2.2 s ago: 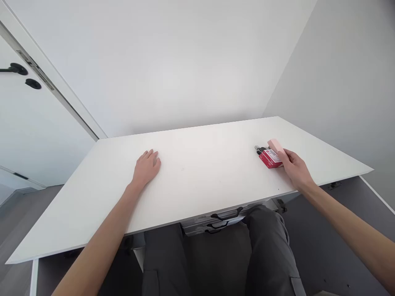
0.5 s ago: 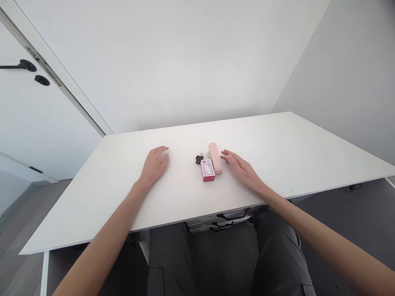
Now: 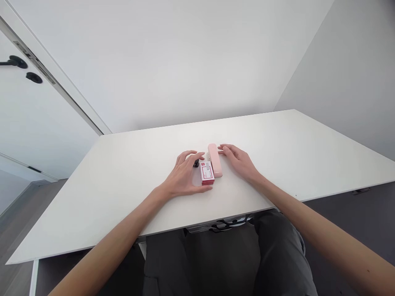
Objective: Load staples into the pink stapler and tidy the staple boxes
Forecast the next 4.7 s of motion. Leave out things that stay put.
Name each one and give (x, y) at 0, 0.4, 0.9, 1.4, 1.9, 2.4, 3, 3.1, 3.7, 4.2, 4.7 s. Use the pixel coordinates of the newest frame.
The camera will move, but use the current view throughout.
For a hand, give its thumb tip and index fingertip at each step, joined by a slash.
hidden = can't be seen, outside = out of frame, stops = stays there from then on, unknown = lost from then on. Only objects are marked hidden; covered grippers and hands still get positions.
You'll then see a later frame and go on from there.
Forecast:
red and white staple box: (207, 171) (205, 170) (141, 156) (130, 162) (122, 171) (120, 173) (115, 176) stops
red and white staple box: (208, 181) (207, 180) (147, 155) (136, 161) (130, 170) (124, 170) stops
red and white staple box: (208, 183) (207, 182) (153, 155) (143, 162) (137, 166) stops
bunch of black-headed keys: (196, 164) (196, 164) (196, 164) (196, 164) (196, 164) (196, 164) (192, 160) (184, 156) (147, 155) (143, 157) (143, 157)
left hand: (210, 188)/(206, 155) (208, 185)/(204, 155) (159, 160)/(141, 142) (148, 162)/(131, 151) (138, 166)/(122, 160) (126, 163)/(118, 155) (194, 173)/(202, 159) (192, 169)/(198, 154) (171, 158)/(154, 146) (175, 160)/(169, 145) (189, 166)/(193, 156)
right hand: (224, 147)/(219, 147) (223, 149)/(219, 149) (226, 148)/(221, 150) (227, 149)/(222, 151) (227, 151)/(221, 152) (227, 152)/(222, 153) (226, 153)/(221, 153) (226, 153)/(221, 153) (227, 153)/(221, 153) (222, 156)/(218, 155) (217, 171)/(210, 160)

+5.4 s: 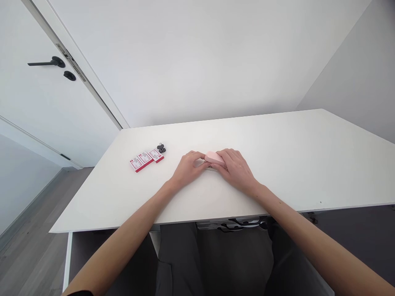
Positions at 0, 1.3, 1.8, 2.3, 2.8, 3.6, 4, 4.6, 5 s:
pink stapler: (214, 160) (219, 162) (222, 161) (223, 160) (222, 160) (222, 161) (221, 162) stops
left hand: (211, 162)/(210, 163) (217, 172)/(212, 170) (216, 172)/(214, 167) (215, 170)/(221, 167) (215, 170)/(217, 169) (216, 171)/(212, 168) (211, 163)/(209, 165) (200, 150)/(200, 155) (200, 150)/(200, 155)
right hand: (213, 164)/(214, 159) (217, 164)/(213, 159) (220, 160)/(216, 156) (221, 161)/(215, 155) (220, 162)/(214, 156) (219, 163)/(215, 156) stops

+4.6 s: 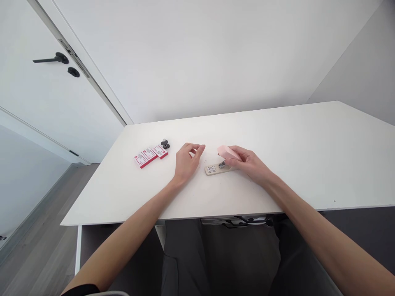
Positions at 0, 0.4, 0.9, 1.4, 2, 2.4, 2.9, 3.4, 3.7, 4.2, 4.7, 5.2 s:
pink stapler: (225, 159) (225, 159) (225, 158) (225, 158) (223, 151) (209, 142) (178, 138) stops
red and white staple box: (160, 151) (160, 151) (160, 151) (160, 151) (160, 151) (160, 151) (160, 151) (160, 151) (160, 151) (163, 155) (177, 163) (205, 160)
silver strip of staples: hidden hidden hidden hidden hidden hidden hidden (199, 144) (206, 142) (224, 157) (223, 165) (223, 168)
left hand: (204, 146)/(204, 150) (204, 146)/(204, 150) (204, 146)/(204, 150) (204, 145)/(203, 150) (201, 143)/(201, 148) (202, 145)/(202, 150) (192, 141)/(195, 149) (201, 140)/(202, 153) (190, 144)/(192, 156) (170, 163)/(170, 154) (176, 173)/(178, 155) (203, 166)/(199, 150)
right hand: (223, 160)/(219, 154) (223, 160)/(220, 154) (223, 160)/(220, 155) (222, 159)/(220, 155) (223, 154)/(220, 142) (210, 150)/(209, 131) (192, 145)/(190, 134) (202, 146)/(197, 146) (210, 140)/(207, 144) (228, 156)/(224, 159) (224, 165)/(223, 167) (225, 166)/(222, 170)

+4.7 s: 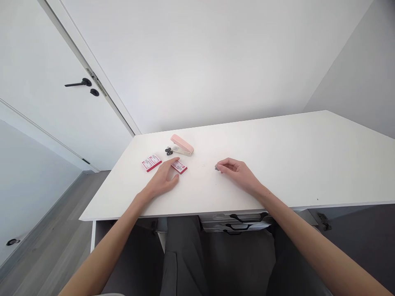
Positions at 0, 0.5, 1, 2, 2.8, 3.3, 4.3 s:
red and white staple box: (180, 166) (202, 164) (210, 162) (221, 172) (220, 179) (221, 175) (220, 176)
left hand: (178, 175)/(180, 159) (201, 168)/(198, 155) (210, 168)/(205, 153) (207, 167)/(210, 158) (207, 168)/(211, 159) (208, 168)/(211, 160) (211, 170)/(213, 162)
right hand: (218, 166)/(218, 169) (218, 168)/(217, 171) (219, 162)/(219, 165) (219, 165)/(218, 166) (215, 174)/(213, 171) (214, 178)/(211, 176) (215, 180)/(210, 167)

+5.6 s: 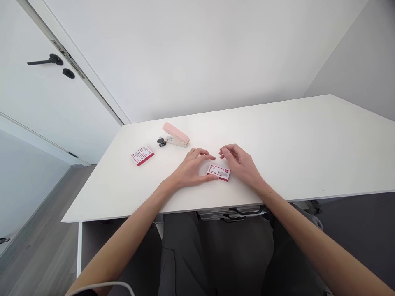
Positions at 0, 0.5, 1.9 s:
red and white staple box: (218, 172) (185, 160) (149, 165)
left hand: (217, 177)/(217, 161) (184, 165)/(179, 158) (163, 183)/(153, 190)
right hand: (224, 149)/(221, 153) (225, 149)/(223, 154) (221, 162)/(217, 164)

